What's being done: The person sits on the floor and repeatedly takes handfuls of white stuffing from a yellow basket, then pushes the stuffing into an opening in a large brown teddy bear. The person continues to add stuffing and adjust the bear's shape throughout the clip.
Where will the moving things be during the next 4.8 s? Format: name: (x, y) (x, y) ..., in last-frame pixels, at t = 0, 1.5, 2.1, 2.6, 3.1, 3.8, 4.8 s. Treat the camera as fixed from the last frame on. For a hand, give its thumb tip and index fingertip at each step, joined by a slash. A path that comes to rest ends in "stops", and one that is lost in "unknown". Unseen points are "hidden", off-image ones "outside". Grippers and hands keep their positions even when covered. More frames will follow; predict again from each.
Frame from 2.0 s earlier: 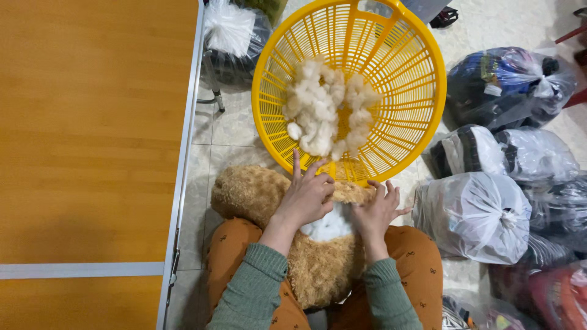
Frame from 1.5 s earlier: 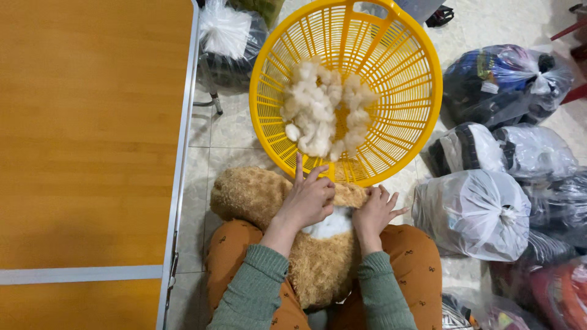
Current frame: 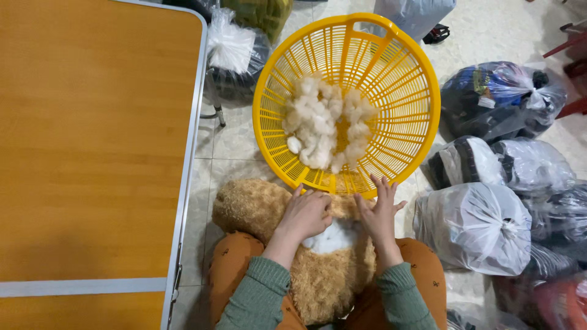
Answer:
yellow plastic basket: (346, 108) (341, 3) outside outside outside outside outside
large brown teddy bear: (310, 246) (297, 286) (297, 286) (297, 286) (297, 286) (299, 240) (342, 259)
left hand: (328, 218)/(325, 212) (282, 232)/(275, 199) (155, 263)/(119, 243) (160, 255)/(122, 235) (154, 265)/(130, 243) (160, 273)/(135, 246) (309, 204)/(303, 204)
right hand: (358, 196)/(378, 175) (359, 166)/(350, 139) (199, 160)/(195, 150) (142, 247)/(131, 215) (199, 295)/(190, 264) (297, 226)/(306, 202) (317, 278)/(321, 259)

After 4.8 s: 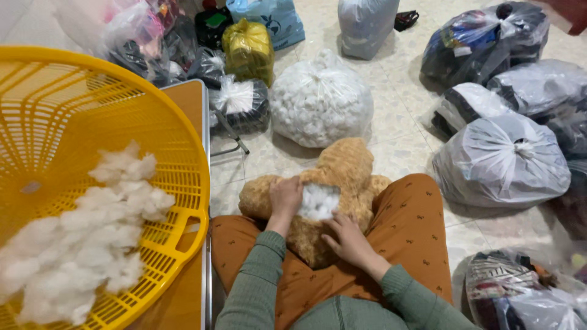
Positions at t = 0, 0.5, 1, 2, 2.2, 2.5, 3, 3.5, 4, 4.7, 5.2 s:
large brown teddy bear: (321, 200) (316, 181) (320, 153) (322, 180) (325, 180) (329, 175) (330, 173) (333, 172) (328, 173) (333, 173) (334, 174)
left hand: (302, 182)/(299, 184) (287, 149)/(287, 141) (276, 128)/(270, 119) (303, 166)/(298, 159) (311, 173)/(301, 158) (318, 195)/(299, 178) (318, 162)/(311, 162) (303, 174)/(304, 171) (300, 177)/(297, 171) (298, 168)/(302, 149) (310, 174)/(307, 154)
right hand: (324, 235)/(325, 220) (361, 159)/(350, 162) (349, 86)/(332, 89) (337, 183)/(343, 188) (346, 189)/(352, 195) (351, 185)/(356, 190) (370, 179)/(371, 186) (364, 179)/(365, 184) (353, 183)/(357, 188) (346, 200)/(351, 202) (344, 197)/(350, 203)

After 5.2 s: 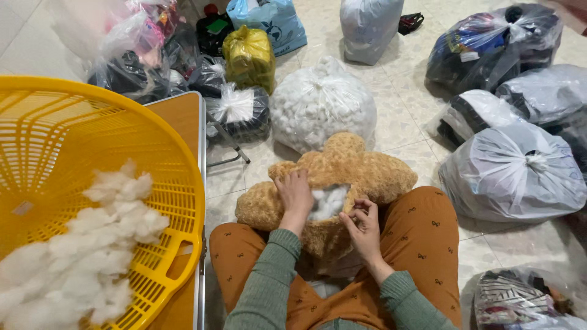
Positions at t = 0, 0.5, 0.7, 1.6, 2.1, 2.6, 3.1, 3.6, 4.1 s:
left hand: (306, 189)/(303, 168) (297, 191)/(288, 165) (313, 197)/(295, 169) (331, 218)/(327, 212) (316, 225)/(315, 228) (328, 227)/(325, 228) (324, 225)/(320, 227) (217, 203)/(197, 194) (185, 213)/(168, 215)
right hand: (341, 215)/(347, 221) (329, 221)/(336, 222) (330, 222)/(337, 223) (334, 221)/(341, 223) (342, 214)/(346, 217) (343, 216)/(348, 217) (330, 218)/(338, 214) (337, 219)/(344, 216) (336, 218)/(341, 216)

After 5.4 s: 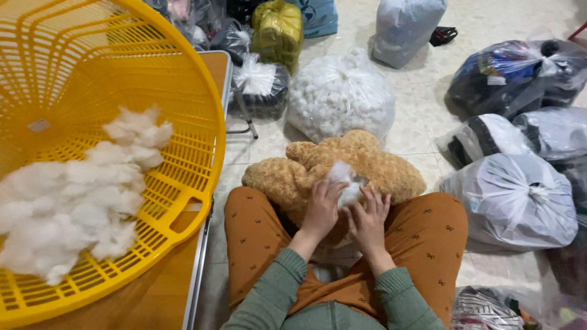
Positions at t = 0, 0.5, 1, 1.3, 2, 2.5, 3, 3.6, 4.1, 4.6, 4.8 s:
large brown teddy bear: (338, 182) (341, 181) (342, 184) (342, 179) (340, 183) (341, 182) (340, 183) (341, 185) (342, 188) (339, 195) (344, 182)
small handful of white stuffing: (341, 175) (348, 191) (341, 196) (345, 193) (340, 202) hidden hidden hidden hidden hidden hidden
left hand: (337, 199)/(341, 185) (339, 200)/(341, 186) (327, 198)/(329, 195) (330, 200)/(334, 194) (326, 192)/(322, 160) (339, 212)/(323, 164) (311, 190)/(310, 154) (313, 173)/(318, 158) (326, 174)/(329, 159) (324, 167)/(318, 160) (317, 151)/(315, 138)
right hand: (345, 210)/(352, 207) (343, 212)/(349, 208) (340, 215)/(347, 213) (344, 207)/(352, 210) (350, 216)/(342, 192) (348, 213)/(343, 197) (351, 214)/(346, 193) (347, 216)/(350, 187) (352, 225)/(349, 191) (357, 225)/(353, 193) (354, 222)/(361, 191)

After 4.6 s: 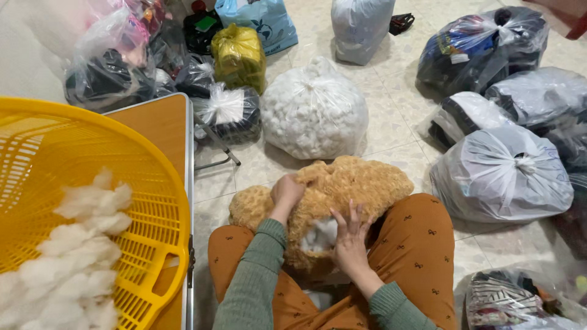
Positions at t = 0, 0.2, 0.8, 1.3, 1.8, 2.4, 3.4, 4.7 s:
large brown teddy bear: (323, 209) (324, 196) (324, 202) (327, 199) (324, 199) (327, 199) (327, 200) (322, 201)
left hand: (303, 183)/(297, 176) (292, 170)/(287, 157) (320, 203)/(328, 168) (319, 201)/(316, 162) (308, 180)/(314, 166) (302, 198)/(288, 168) (288, 174)/(271, 172) (323, 224)/(280, 194)
right hand: (347, 236)/(334, 206) (343, 234)/(341, 203) (345, 231)/(348, 207) (342, 228)/(348, 198) (343, 234)/(342, 203) (343, 231)/(342, 200) (341, 238)/(334, 205) (339, 235)/(349, 202)

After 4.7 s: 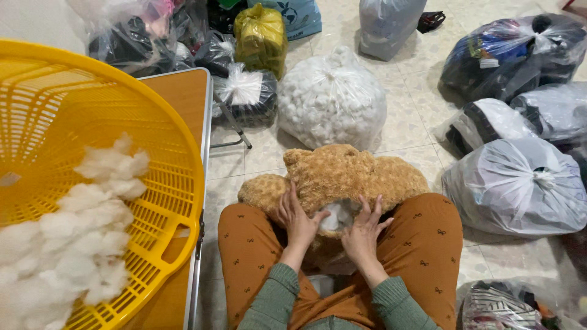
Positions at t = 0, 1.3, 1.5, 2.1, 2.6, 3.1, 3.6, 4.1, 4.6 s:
left hand: (332, 216)/(293, 182) (304, 195)/(322, 170) (299, 174)/(311, 150) (312, 204)/(327, 169) (306, 167)/(317, 138) (321, 192)/(323, 144) (310, 173)/(320, 150) (309, 178)/(319, 153) (305, 203)/(289, 174)

